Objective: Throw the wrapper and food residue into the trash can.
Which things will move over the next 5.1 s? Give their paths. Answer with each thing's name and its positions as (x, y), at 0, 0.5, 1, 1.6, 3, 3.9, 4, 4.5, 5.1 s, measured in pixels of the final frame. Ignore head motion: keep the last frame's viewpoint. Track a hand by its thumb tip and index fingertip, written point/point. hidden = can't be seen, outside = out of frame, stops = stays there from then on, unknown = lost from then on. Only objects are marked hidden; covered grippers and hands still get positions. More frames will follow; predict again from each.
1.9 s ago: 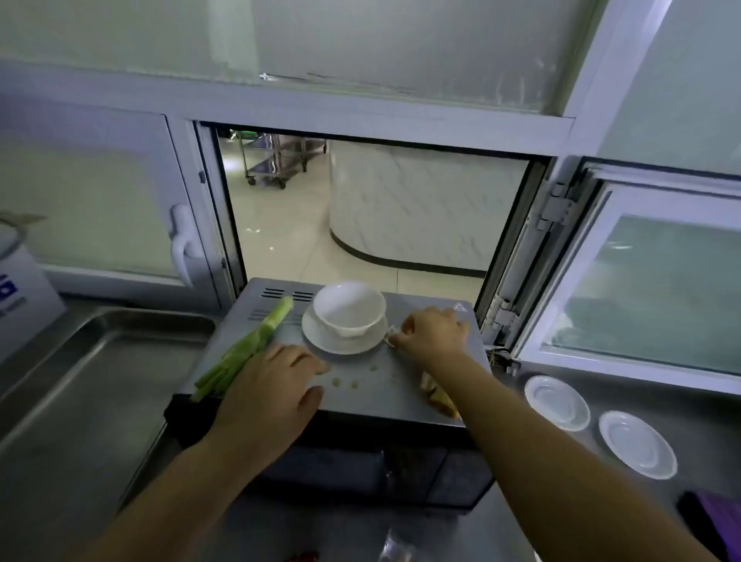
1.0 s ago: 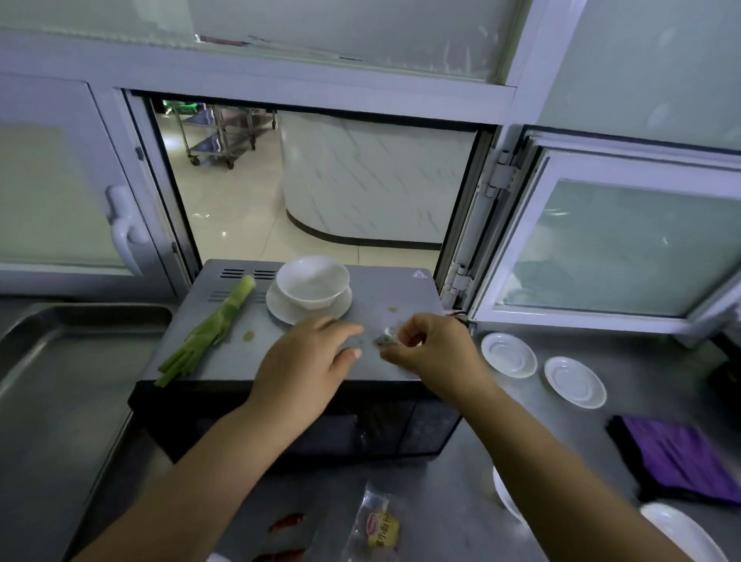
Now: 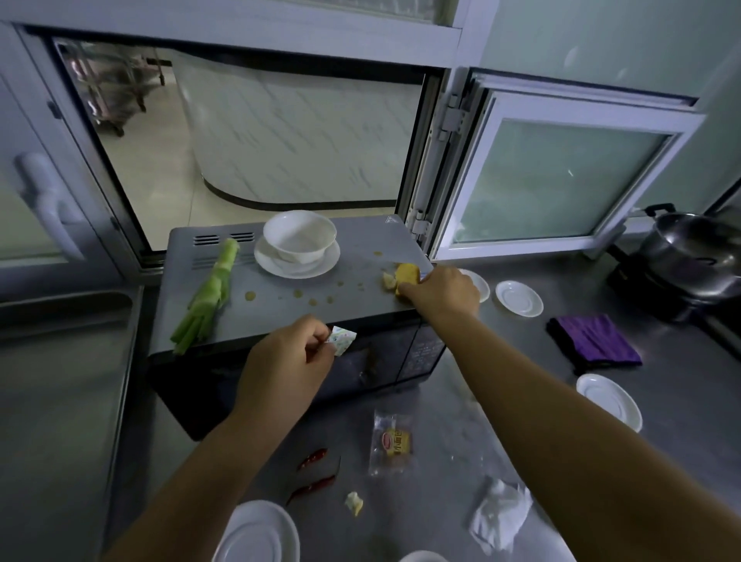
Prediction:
small white sachet: (340, 340) (367, 378) (387, 447) stops
yellow bread slice: (406, 276) (427, 271) (448, 404) (393, 432) (400, 432) stops
pale food scrap: (388, 280) (388, 280) (388, 280) (388, 280) (406, 281) (399, 451) stops
pale food scrap: (353, 503) (353, 503) (353, 503) (353, 503) (353, 503) (354, 502) (355, 502) (355, 501) (395, 446)
left hand: (327, 346)/(324, 345) (355, 381)/(356, 376) (384, 431)/(391, 429) (386, 445)/(379, 444) (412, 283)/(410, 271) (401, 444)/(394, 443) (377, 455)/(374, 446) (360, 493)/(355, 489) (400, 446)/(396, 443)
right hand: (407, 282)/(428, 286) (432, 274)/(448, 274) (455, 408)/(471, 410) (406, 429)/(411, 429) (460, 392)/(452, 383) (459, 431)/(449, 424) (459, 432)/(449, 425) (462, 449)/(452, 444) (461, 447)/(450, 442)

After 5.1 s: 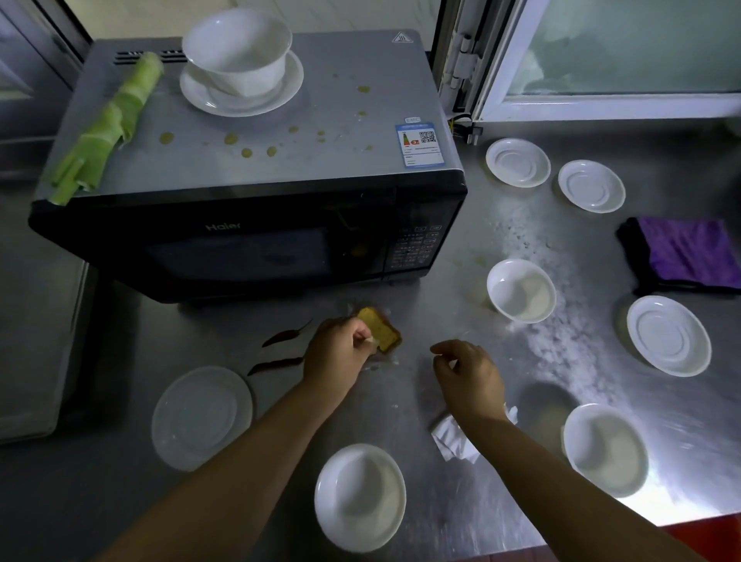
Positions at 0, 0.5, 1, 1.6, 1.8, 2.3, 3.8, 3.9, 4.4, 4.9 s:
small white sachet: (361, 346) (361, 346) (357, 337) (370, 330) (379, 335) (453, 397) (456, 406) (459, 406) (491, 422) (649, 549)
yellow bread slice: (379, 328) (375, 328) (383, 343) (387, 349) (395, 357) (460, 423) (444, 424) (446, 422) (470, 436) (581, 531)
pale food scrap: (367, 344) (367, 342) (365, 341) (374, 339) (381, 345) (453, 409) (463, 420) (464, 419) (491, 441) outside
clear plastic wrapper: (383, 344) (372, 339) (370, 346) (382, 342) (391, 351) (458, 424) (450, 421) (451, 419) (472, 436) (595, 535)
crumpled white tissue: (459, 437) (459, 437) (459, 437) (459, 437) (459, 437) (459, 437) (505, 416) (504, 416) (527, 450) outside
left hand: (371, 343)/(367, 339) (363, 370)/(340, 356) (340, 344)/(331, 344) (363, 338)/(360, 334) (372, 346)/(368, 343) (435, 405)/(431, 406) (445, 419)/(451, 420) (448, 420)/(451, 420) (464, 433)/(467, 436) (613, 541)/(621, 554)
right hand: (442, 356)/(430, 349) (385, 307)/(385, 305) (406, 335)/(406, 338) (408, 348)/(405, 349) (415, 361)/(413, 361) (489, 448)/(483, 448) (487, 428)/(493, 425) (487, 429)/(494, 429) (518, 464)/(523, 472) outside

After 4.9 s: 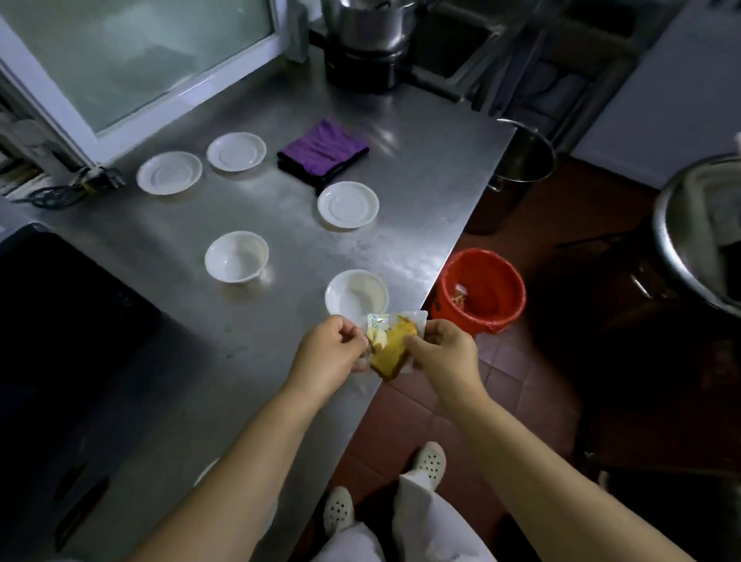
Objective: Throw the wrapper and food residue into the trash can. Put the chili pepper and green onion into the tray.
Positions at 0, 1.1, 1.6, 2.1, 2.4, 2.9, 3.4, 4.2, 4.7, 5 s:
small white sachet: (377, 323) (561, 219) (517, 244) hidden hidden hidden hidden hidden hidden hidden
yellow bread slice: (393, 349) (526, 277) (496, 296) (468, 308) (468, 308) (468, 308) (468, 308) hidden hidden hidden
pale food scrap: (379, 337) (561, 226) (517, 250) hidden hidden hidden hidden hidden hidden hidden
clear plastic wrapper: (388, 343) (523, 271) (494, 289) (467, 301) (467, 301) (467, 301) (467, 301) hidden hidden hidden
crumpled white tissue: (411, 323) (559, 246) (515, 275) (476, 299) (476, 299) (476, 299) (476, 299) hidden hidden hidden
left hand: (360, 339)/(361, 341) (543, 231)/(551, 225) (507, 250)/(512, 247) (478, 278)/(476, 275) (496, 255)/(499, 253) (542, 182)/(543, 181) (505, 166)/(501, 163) (375, 378)/(380, 373) outside outside
right hand: (407, 339)/(411, 337) (580, 231)/(585, 224) (529, 255)/(533, 251) (505, 285)/(507, 285) (527, 264)/(522, 262) (579, 184)/(571, 188) (549, 152)/(542, 157) (402, 284)/(389, 292) (245, 455)/(239, 462) (176, 480)/(177, 487)

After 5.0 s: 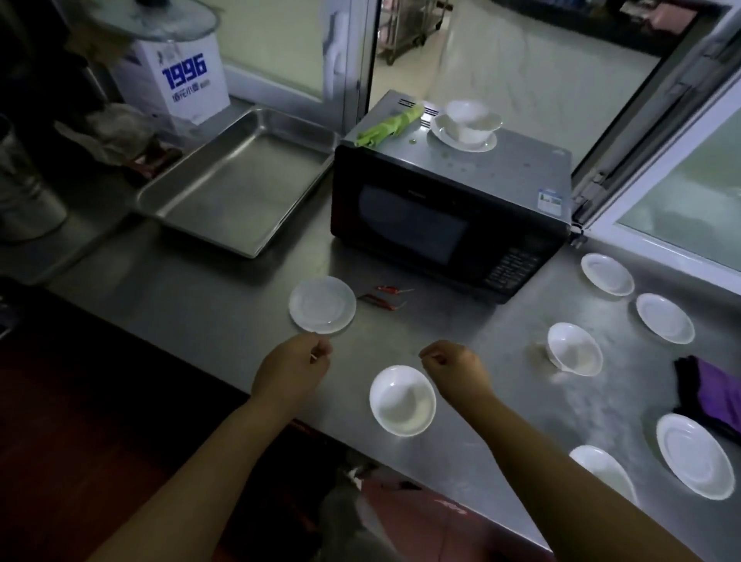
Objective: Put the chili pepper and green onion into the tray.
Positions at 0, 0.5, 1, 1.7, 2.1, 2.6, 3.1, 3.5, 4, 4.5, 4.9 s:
red chili peppers: (383, 297) (374, 293) (381, 290) (390, 295) (401, 255) (424, 223) (371, 204) (267, 162) (154, 135) (145, 142) (145, 142)
green onion: (390, 125) (390, 125) (390, 125) (390, 125) (390, 125) (398, 123) (317, 133) (182, 139) (97, 125) (164, 154) (178, 166)
left hand: (325, 357)/(330, 353) (309, 294)/(317, 287) (325, 280)/(335, 273) (316, 227)/(322, 227) (343, 123)/(346, 122) (382, 124)/(367, 117) (288, 130)/(281, 125) (155, 135)/(145, 132) (56, 107)/(55, 108) (114, 134)/(114, 134) (129, 137)/(135, 136)
right hand: (428, 357)/(420, 358) (370, 282)/(373, 278) (388, 278)/(395, 283) (377, 275)/(394, 289) (391, 242)/(395, 238) (405, 213)/(404, 210) (351, 196)/(356, 198) (245, 156)/(245, 153) (125, 126)/(135, 127) (179, 132)/(182, 131) (202, 153)/(198, 149)

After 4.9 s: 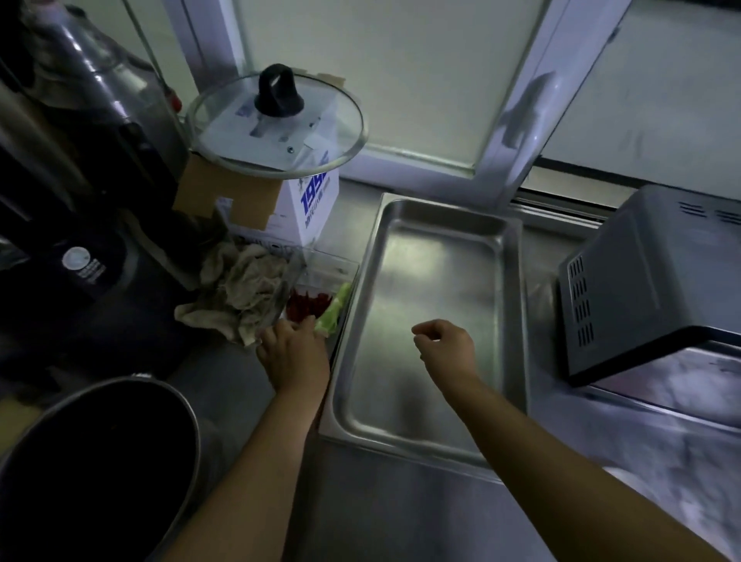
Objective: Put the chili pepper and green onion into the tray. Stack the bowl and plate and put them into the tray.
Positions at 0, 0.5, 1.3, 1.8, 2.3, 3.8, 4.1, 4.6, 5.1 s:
left hand: (315, 332)/(313, 321) (440, 359)/(452, 345) outside outside outside outside outside outside outside
right hand: (422, 336)/(412, 329) (567, 436)/(555, 427) outside outside outside outside outside outside outside

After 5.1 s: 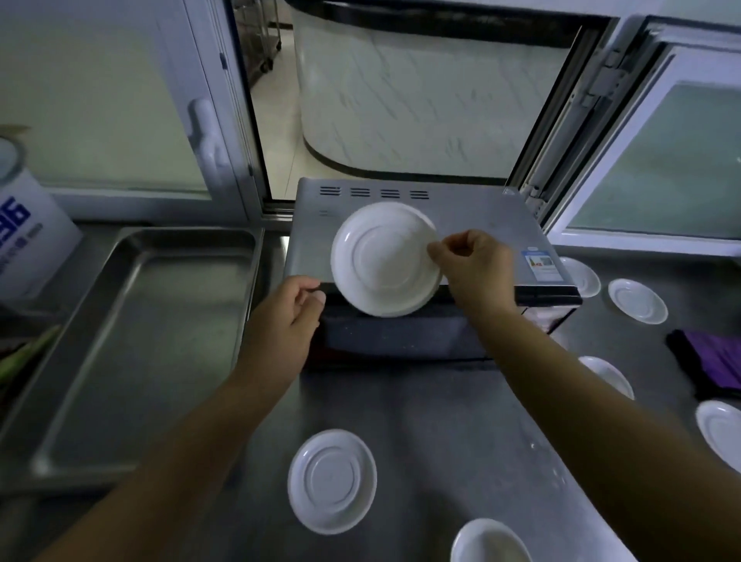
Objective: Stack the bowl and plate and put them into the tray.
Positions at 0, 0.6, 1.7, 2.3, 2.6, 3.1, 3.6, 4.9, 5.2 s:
white bowl: (490, 545) (490, 545) (490, 545) (490, 545) (490, 545) outside outside (716, 538) (674, 439)
white saucer: (387, 258) (331, 478) (165, 407) (175, 423) (175, 423) (175, 423) hidden hidden hidden
white saucer: (332, 481) (332, 481) (167, 412) hidden hidden hidden hidden hidden hidden
white bowl: (704, 544) (704, 544) (704, 544) (704, 544) (704, 544) (704, 544) (704, 544) (696, 546) (657, 446)
left hand: (319, 294)/(324, 285) (290, 467)/(297, 454) (104, 408)/(108, 404) (155, 401)/(169, 389) (269, 430)/(282, 423) (449, 545)/(446, 524) (554, 556)/(545, 532) (678, 511)/(669, 501) (640, 426)/(647, 412)
right hand: (430, 242)/(437, 251) (366, 457)/(371, 454) (274, 427)/(276, 437) (320, 477)/(314, 480) (441, 548)/(431, 548) outside outside outside (712, 461)/(708, 441)

